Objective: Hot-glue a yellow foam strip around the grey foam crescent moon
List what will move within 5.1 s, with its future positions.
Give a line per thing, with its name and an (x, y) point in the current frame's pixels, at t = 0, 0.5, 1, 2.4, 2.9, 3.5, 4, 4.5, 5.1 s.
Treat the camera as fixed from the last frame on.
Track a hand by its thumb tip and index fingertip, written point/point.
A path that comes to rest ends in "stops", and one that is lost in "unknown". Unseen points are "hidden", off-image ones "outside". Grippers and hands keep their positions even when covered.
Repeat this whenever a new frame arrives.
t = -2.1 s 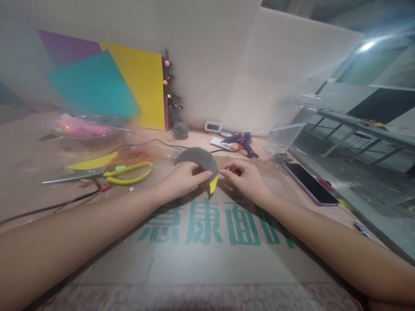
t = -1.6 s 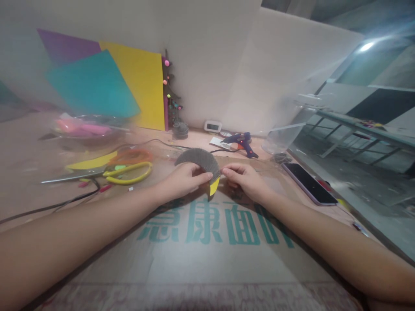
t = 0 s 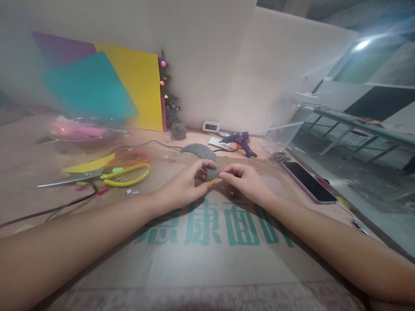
grey crescent moon with yellow tip: (206, 153) (207, 154) (208, 153) (207, 152) (205, 150) (207, 151) (215, 155) (204, 155) (205, 158)
left hand: (212, 183)/(216, 168) (211, 183)/(214, 170) (208, 181)/(214, 169) (215, 183)/(216, 169) (211, 178)/(213, 164) (206, 166)/(212, 172) (211, 171)/(210, 172) (206, 164)/(199, 176) (207, 164)/(198, 177)
right hand: (219, 174)/(220, 180) (220, 175)/(220, 177) (218, 178)/(220, 183) (215, 180)/(223, 186) (225, 167)/(222, 173) (228, 164)/(221, 173) (224, 168)/(225, 176) (218, 177)/(214, 175) (221, 172)/(214, 178)

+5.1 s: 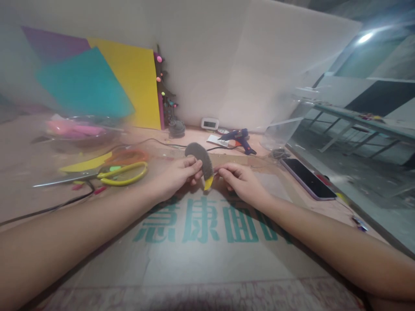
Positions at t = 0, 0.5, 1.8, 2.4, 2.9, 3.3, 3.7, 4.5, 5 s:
grey crescent moon with yellow tip: (202, 155) (204, 154) (202, 154) (200, 152) (200, 152) (200, 152) (195, 148) (199, 161) (196, 154)
left hand: (204, 162)/(196, 175) (204, 162)/(199, 174) (204, 163)/(201, 176) (202, 161)/(199, 172) (202, 161)/(198, 172) (203, 161)/(199, 172) (201, 158)/(199, 168) (202, 154)/(201, 167) (204, 162)/(202, 156)
right hand: (219, 169)/(212, 175) (213, 179)/(213, 174) (212, 181)/(211, 177) (229, 164)/(227, 162) (229, 168)/(228, 165) (232, 172)/(231, 169) (217, 174)/(217, 179) (216, 183)/(222, 184) (251, 145)/(241, 147)

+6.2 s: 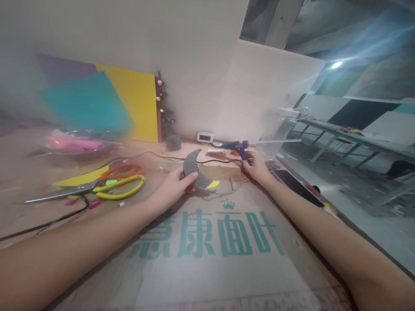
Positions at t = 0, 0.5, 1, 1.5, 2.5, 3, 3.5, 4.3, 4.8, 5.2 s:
grey crescent moon with yellow tip: (192, 169) (192, 170) (185, 161) stops
blue hot glue gun: (238, 147) (248, 141) (233, 166) (231, 175) (226, 178) (226, 178) (227, 177) (228, 175) (229, 170) (244, 151)
left hand: (200, 173)/(196, 176) (200, 174)/(196, 177) (190, 167)/(187, 169) stops
right hand: (243, 162)/(242, 153) (248, 153)/(251, 147) (224, 173)/(223, 175) (223, 181)/(225, 181) (219, 183)/(225, 185) (219, 181)/(225, 184) (221, 181)/(226, 183) (221, 178)/(226, 179) (224, 172)/(228, 174) (242, 156)/(242, 156)

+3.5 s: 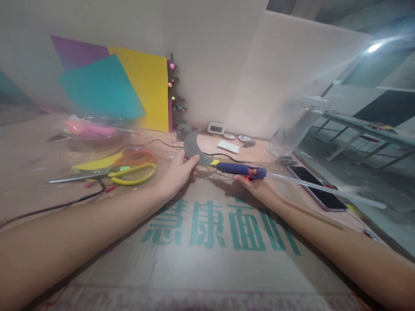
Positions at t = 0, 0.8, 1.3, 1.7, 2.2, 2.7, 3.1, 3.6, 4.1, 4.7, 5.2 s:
grey crescent moon with yellow tip: (192, 149) (192, 149) (193, 149) (195, 150) (197, 152) (194, 154) (194, 155) (198, 159) (201, 161) (205, 164) (200, 158)
blue hot glue gun: (241, 170) (243, 168) (245, 163) (261, 143) (255, 146) stops
left hand: (200, 157)/(196, 159) (200, 157)/(197, 158) (200, 157)/(198, 158) (202, 159)/(199, 161) (204, 160)/(200, 162) (205, 161)/(199, 170) (210, 163)/(205, 169) (213, 169)/(207, 166) (213, 170)/(206, 174) (217, 175)/(207, 182) (214, 168)/(206, 174)
right hand: (233, 174)/(238, 176) (234, 170)/(238, 173) (237, 165)/(241, 167) (257, 149)/(256, 149) (255, 153)/(256, 148) (273, 143)/(273, 146) (219, 189)/(220, 184) (232, 174)/(228, 174) (235, 167)/(232, 169) (234, 174)/(223, 172) (232, 169)/(235, 175)

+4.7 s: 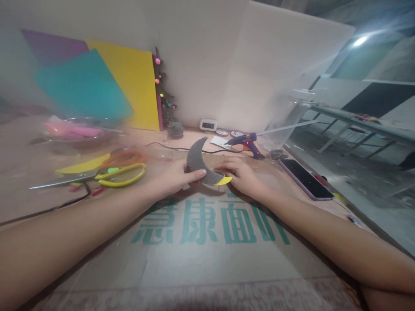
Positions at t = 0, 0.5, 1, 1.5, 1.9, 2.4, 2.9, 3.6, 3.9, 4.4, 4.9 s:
grey crescent moon with yellow tip: (196, 162) (190, 156) (192, 154) (194, 158) (196, 158) (196, 156) (191, 154) (190, 153) (191, 153) (189, 151) (196, 157)
left hand: (208, 172)/(199, 179) (204, 164)/(197, 171) (207, 168)/(202, 172) (208, 172)/(207, 173) (208, 173)/(207, 174) (207, 171)/(206, 172) (204, 167)/(201, 172) (204, 167)/(198, 175) (204, 167)/(196, 177) (203, 165)/(197, 175) (209, 172)/(206, 173)
right hand: (225, 170)/(215, 169) (223, 165)/(226, 171) (220, 167)/(223, 178) (215, 175)/(220, 177) (215, 175)/(220, 179) (218, 166)/(221, 179) (229, 157)/(231, 166) (227, 160)/(227, 169) (225, 163)/(226, 166) (224, 163)/(222, 172) (217, 175)/(215, 175)

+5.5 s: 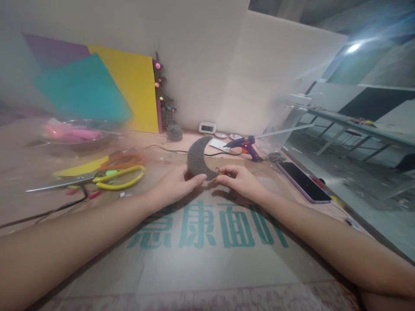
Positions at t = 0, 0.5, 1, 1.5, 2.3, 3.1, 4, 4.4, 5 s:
grey crescent moon with yellow tip: (196, 161) (188, 155) (189, 154) (189, 155) (184, 150) (190, 156) (192, 157) (196, 161) (194, 164)
left hand: (207, 176)/(207, 175) (202, 168)/(196, 176) (202, 168)/(196, 177) (202, 168)/(196, 177) (199, 165)/(194, 175) (204, 171)/(197, 176) (200, 166)/(192, 177) (203, 169)/(201, 175) (208, 177)/(195, 193)
right hand: (214, 179)/(212, 178) (225, 161)/(228, 170) (225, 162)/(225, 167) (224, 166)/(225, 167) (226, 163)/(226, 176) (222, 167)/(222, 173) (222, 173)/(220, 178) (215, 181)/(211, 181) (214, 184)/(212, 185)

